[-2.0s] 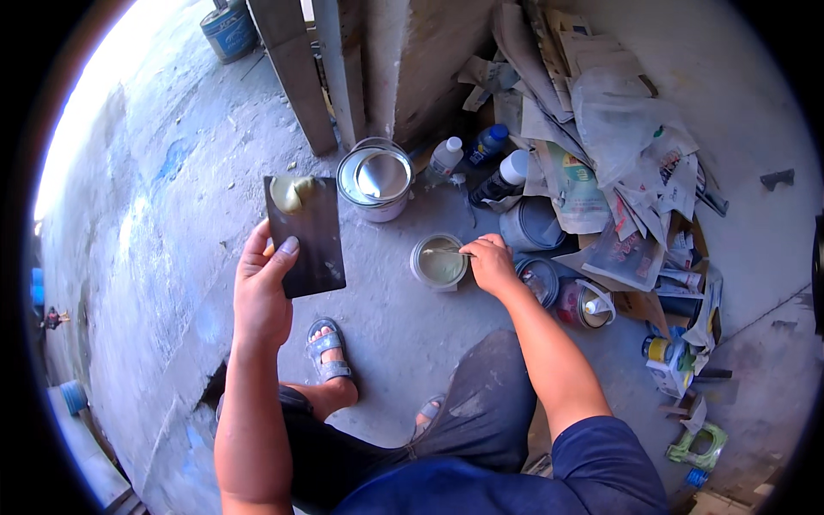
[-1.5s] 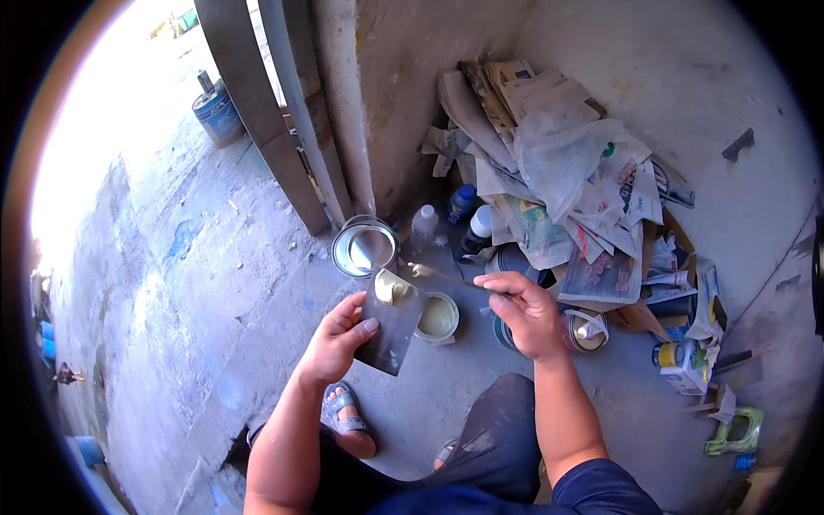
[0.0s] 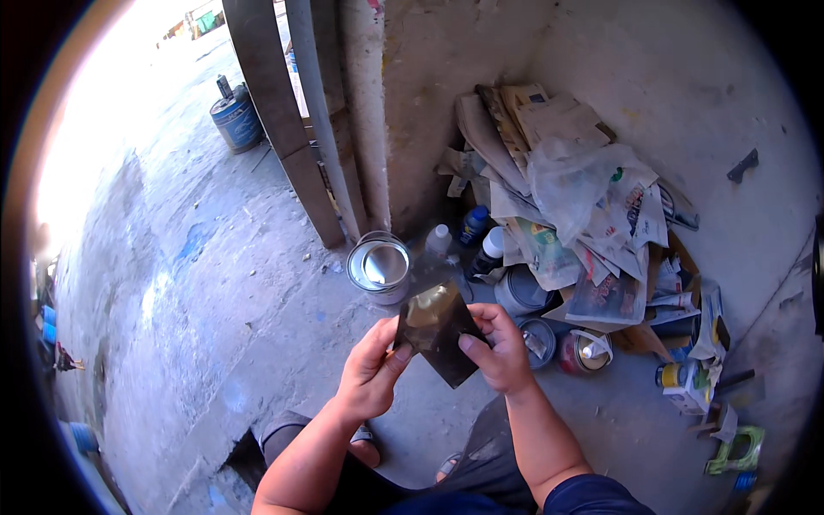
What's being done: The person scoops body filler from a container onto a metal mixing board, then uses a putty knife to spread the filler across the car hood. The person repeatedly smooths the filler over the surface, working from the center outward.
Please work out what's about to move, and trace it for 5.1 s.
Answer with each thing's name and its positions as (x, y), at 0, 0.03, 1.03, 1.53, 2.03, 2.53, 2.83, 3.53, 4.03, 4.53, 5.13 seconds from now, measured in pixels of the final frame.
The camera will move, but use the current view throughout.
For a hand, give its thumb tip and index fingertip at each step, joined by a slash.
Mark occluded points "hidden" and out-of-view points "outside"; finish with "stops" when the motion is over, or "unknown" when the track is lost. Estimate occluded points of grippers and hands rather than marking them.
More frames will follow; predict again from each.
metal mixing board with filler: (420, 322) (422, 322) (382, 330) (386, 316) (371, 310) (389, 318) (373, 316) (310, 339) (301, 348) (311, 335) (313, 334)
flat metal putty knife: (447, 337) (449, 335) (440, 308) (431, 331) (417, 328) (432, 356) (436, 303) (287, 298) (277, 306) (286, 290) (290, 288)
small round can lid: (385, 264) (385, 264) (385, 264) (385, 264) (385, 264) (385, 264) (385, 264) (385, 264) (382, 267) (435, 321) (442, 329)
left hand: (406, 349)/(416, 318) (408, 349)/(420, 318) (362, 327)/(367, 300) (378, 322)/(371, 306) (365, 320)/(357, 301) (379, 320)/(374, 301) (362, 322)/(360, 297) (298, 347)/(290, 322) (293, 357)/(284, 332) (300, 345)/(293, 320) (305, 343)/(297, 317)
right hand: (462, 340)/(463, 310) (464, 338)/(465, 309) (484, 335)/(462, 305) (449, 352)/(432, 314) (439, 351)/(420, 315) (435, 340)/(429, 327) (445, 300)/(446, 285) (409, 285)/(416, 286) (406, 272)/(410, 276) (438, 344)/(436, 340) (433, 355)/(437, 332)

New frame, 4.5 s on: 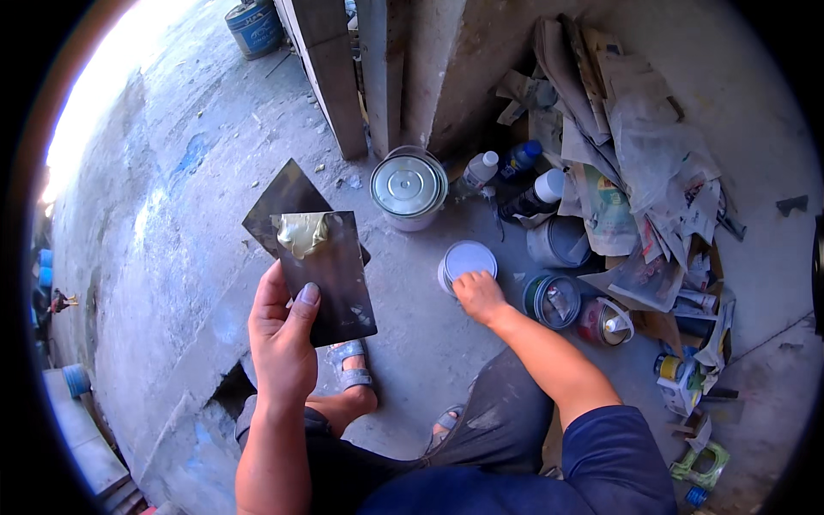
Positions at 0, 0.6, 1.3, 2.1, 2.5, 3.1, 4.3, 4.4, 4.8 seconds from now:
metal mixing board with filler: (326, 277) (330, 276) (343, 271) hidden hidden hidden hidden hidden hidden
flat metal putty knife: (296, 212) (302, 210) (322, 203) hidden hidden hidden hidden hidden hidden
left hand: (310, 292)/(302, 255) (318, 290)/(308, 251) (329, 279)/(327, 244) unknown
right hand: (463, 288)/(461, 283) (453, 296)/(460, 271) (433, 275)/(443, 267) unknown

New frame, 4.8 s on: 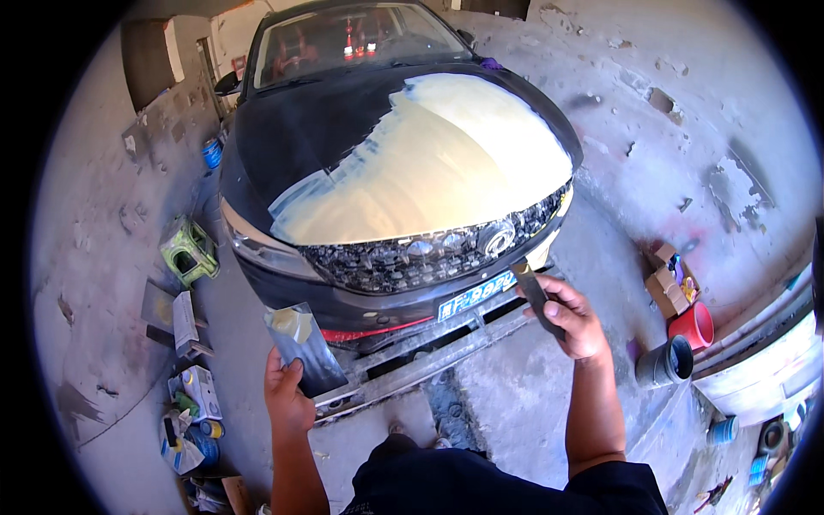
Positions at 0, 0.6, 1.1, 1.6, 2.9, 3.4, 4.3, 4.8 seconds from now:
metal mixing board with filler: (305, 350) (353, 182) (381, 124) (385, 135) (384, 134) (381, 133) (378, 135) (379, 141)
flat metal putty knife: (537, 297) (526, 122) (480, 81) (408, 83) (408, 97) (428, 110) (474, 142) (497, 163)
left hand: (298, 363)/(289, 335) (345, 187)/(340, 173) (377, 129)/(371, 122) (382, 140)/(372, 134) (380, 137)/(372, 133) (377, 135)/(372, 130) (374, 137)/(368, 132) (375, 144)/(370, 138)
right hand: (549, 304)/(531, 280) (535, 131)/(527, 124) (488, 84)/(483, 84) (414, 84)/(411, 86) (414, 96)/(410, 99) (436, 110)/(431, 112) (486, 143)/(477, 143) (509, 167)/(500, 163)

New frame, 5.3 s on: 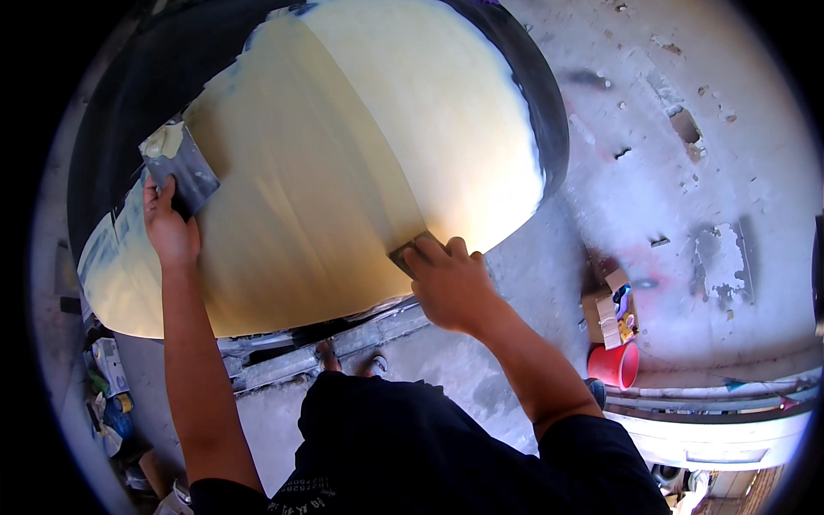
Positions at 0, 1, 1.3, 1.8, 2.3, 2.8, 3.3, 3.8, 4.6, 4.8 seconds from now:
metal mixing board with filler: (179, 169) (218, 215) (341, 290) (202, 227) (192, 252) (206, 266) (186, 243) (184, 233) (172, 223) (194, 229)
flat metal putty knife: (416, 254) (437, 312) (405, 336) (375, 89) (310, 10) (282, 16) (285, 46) (322, 114) (425, 294) (433, 315)
left hand: (169, 178)/(166, 165) (210, 229)/(204, 208) (326, 308)/(314, 270) (189, 247)/(181, 217) (183, 270)/(174, 247) (194, 285)/(185, 262) (177, 265)/(172, 241) (178, 258)/(164, 232) (166, 247)/(159, 218) (184, 255)/(174, 224)
right hand: (428, 286)/(418, 254) (437, 346)/(434, 313) (410, 376)/(396, 335) (376, 118)/(370, 80) (319, 10)/(321, 9) (286, 21)/(285, 19) (294, 49)/(291, 45) (341, 123)/(329, 112) (428, 327)/(419, 296) (431, 345)/(429, 312)

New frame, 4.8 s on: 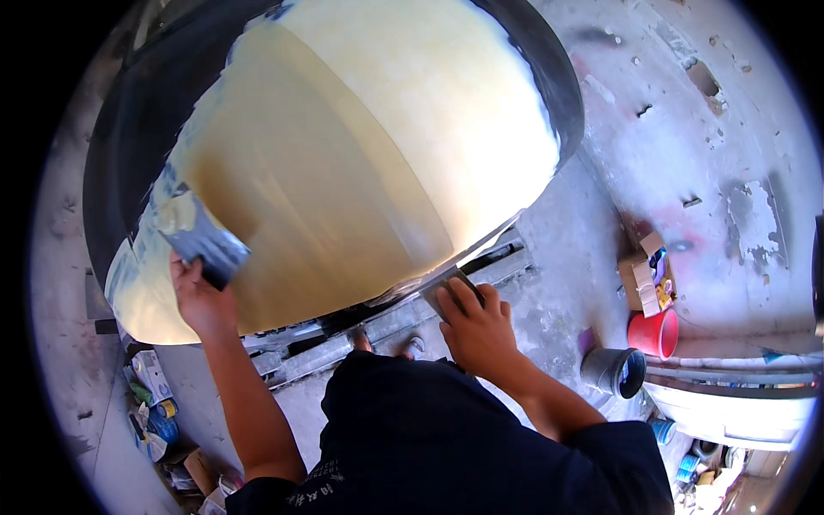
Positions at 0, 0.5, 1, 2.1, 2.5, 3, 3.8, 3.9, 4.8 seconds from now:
metal mixing board with filler: (203, 238) (327, 252) (332, 247) (202, 226) (224, 250) (232, 253) (231, 255) (238, 267) (214, 237)
flat metal putty knife: (449, 294) (432, 268) (442, 249) outside outside outside (266, 4) (264, 6) (289, 31)
left hand: (197, 264)/(185, 237) (319, 297)/(299, 231) (327, 290)/(302, 227) (209, 251)/(186, 229) (231, 272)/(200, 258) (236, 268)/(234, 256) (238, 267)/(237, 255) (246, 276)/(244, 266) (221, 259)/(198, 244)
right hand: (450, 325)/(445, 292) (437, 310)/(426, 274) (464, 292)/(446, 263) outside outside outside (264, 6)/(279, 2) (264, 9)/(279, 5) (298, 31)/(299, 34)

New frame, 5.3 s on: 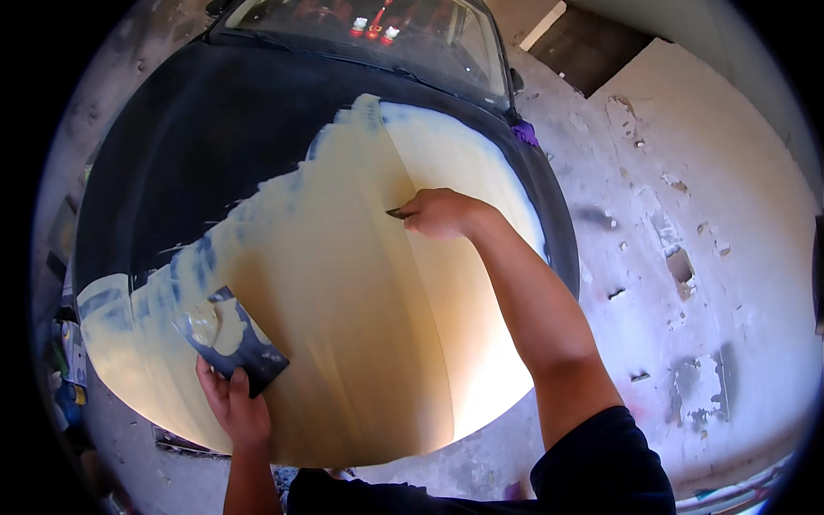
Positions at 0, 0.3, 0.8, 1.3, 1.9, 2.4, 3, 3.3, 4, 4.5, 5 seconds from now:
metal mixing board with filler: (232, 342) (228, 334) (227, 328) (224, 318) (219, 308) (288, 368) (354, 432) (283, 389) (276, 388) (271, 392) (221, 346)
flat metal putty knife: (400, 214) (419, 264) (447, 354) (462, 414) (452, 449) (478, 465) (466, 386) (425, 282) (441, 456) (451, 414) (506, 300)
left hand: (237, 373)/(209, 338) (233, 365)/(207, 331) (226, 354)/(206, 322) (223, 346)/(204, 316) (219, 338)/(213, 314) (282, 394)/(269, 358) (347, 472)/(325, 419) (277, 421)/(260, 374) (273, 415)/(258, 373) (269, 418)/(253, 376) (217, 376)/(197, 335)
right hand: (413, 225)/(408, 222) (435, 278)/(428, 268) (459, 371)/(452, 350) (465, 439)/(463, 415) (448, 474)/(451, 452) (470, 483)/(477, 458) (459, 411)/(466, 380) (431, 309)/(431, 280) (438, 478)/(437, 455) (447, 439)/(448, 411) (497, 320)/(505, 289)

